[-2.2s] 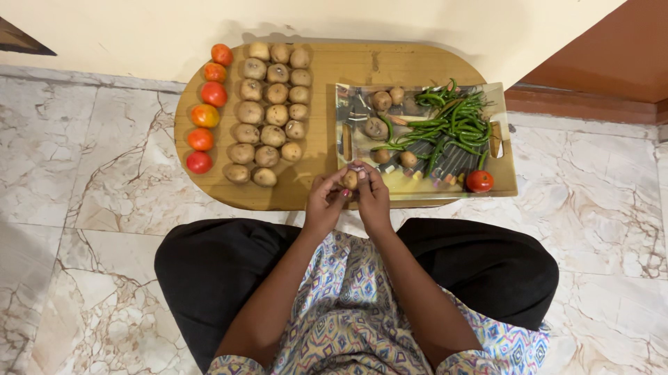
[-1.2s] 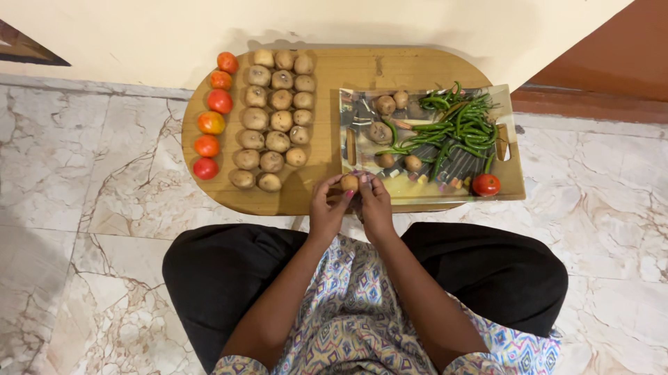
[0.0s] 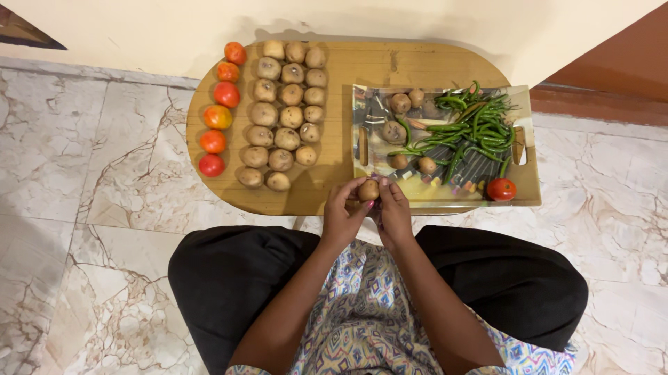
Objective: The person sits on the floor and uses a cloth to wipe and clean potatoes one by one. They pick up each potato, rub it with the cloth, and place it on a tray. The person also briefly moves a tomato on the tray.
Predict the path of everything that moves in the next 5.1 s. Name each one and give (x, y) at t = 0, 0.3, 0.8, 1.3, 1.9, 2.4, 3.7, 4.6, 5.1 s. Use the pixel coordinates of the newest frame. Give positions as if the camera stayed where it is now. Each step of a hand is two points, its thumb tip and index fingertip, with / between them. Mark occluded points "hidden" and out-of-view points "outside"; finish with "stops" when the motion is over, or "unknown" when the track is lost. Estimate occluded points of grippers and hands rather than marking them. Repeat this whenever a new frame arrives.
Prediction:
small round potato: (368, 190) (368, 189) (363, 188) (367, 187) (357, 193) (355, 187) (315, 170) (310, 166) (307, 164)
purple patterned cloth: (376, 200) (377, 184) (374, 199) (370, 181) (363, 184) (369, 188) (367, 197) (387, 193) (389, 191)
left hand: (371, 203)/(364, 178) (371, 205)/(365, 177) (372, 204)/(358, 174) (361, 201)/(361, 175) (349, 185)/(357, 187) (342, 182)/(348, 186) (325, 185)/(309, 168) (312, 180)/(305, 158) (312, 180)/(300, 158)
right hand: (386, 181)/(372, 178) (375, 186)/(370, 175) (381, 181)/(368, 177) (364, 190)/(373, 170) (358, 192)/(363, 173) (355, 192)/(358, 175) (371, 182)/(364, 176) (391, 177)/(387, 169) (393, 175)/(389, 167)

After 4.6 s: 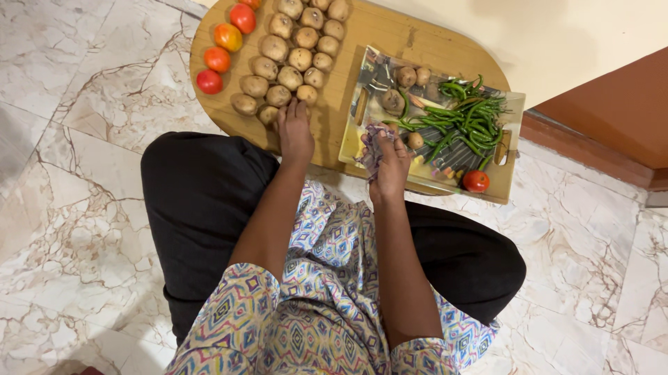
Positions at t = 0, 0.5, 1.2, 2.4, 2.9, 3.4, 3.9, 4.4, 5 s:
purple patterned cloth: (374, 149) (376, 147) (385, 148) (478, 153) (531, 168) (529, 171) (431, 149) (397, 150) (460, 140)
small tan potato: (414, 141) (414, 141) (414, 141) (414, 141) (414, 141) (396, 146) (371, 154) (341, 137) (438, 131)
left hand: (305, 126)/(305, 100) (306, 124)/(300, 97) (314, 125)/(295, 108) (349, 128)/(345, 111) (417, 140)/(425, 122) (434, 156)/(441, 142) (361, 152)/(364, 155) (336, 142)/(340, 139) (420, 144)/(424, 130)
right hand: (382, 134)/(380, 126) (384, 133)/(383, 125) (396, 131)/(394, 126) (517, 149)/(500, 130) (578, 175)/(555, 148) (565, 173)/(548, 151) (454, 137)/(443, 124) (421, 140)/(410, 128) (476, 139)/(476, 127)

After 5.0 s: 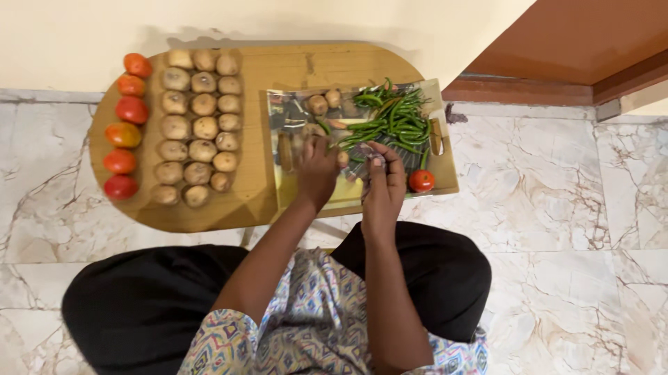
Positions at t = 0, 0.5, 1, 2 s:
purple patterned cloth: (364, 162) (407, 151) (406, 151) (384, 170)
small tan potato: (342, 158) (357, 153) (357, 153) hidden
small pale brown potato: (333, 98) (332, 112) (331, 128) (310, 166)
left hand: (342, 163)/(339, 149) (345, 107)/(344, 80) (339, 133)/(335, 119) (317, 178)/(301, 168)
right hand: (378, 157)/(375, 144) (415, 148)/(413, 134) (417, 149)/(416, 136) (397, 161)/(394, 150)

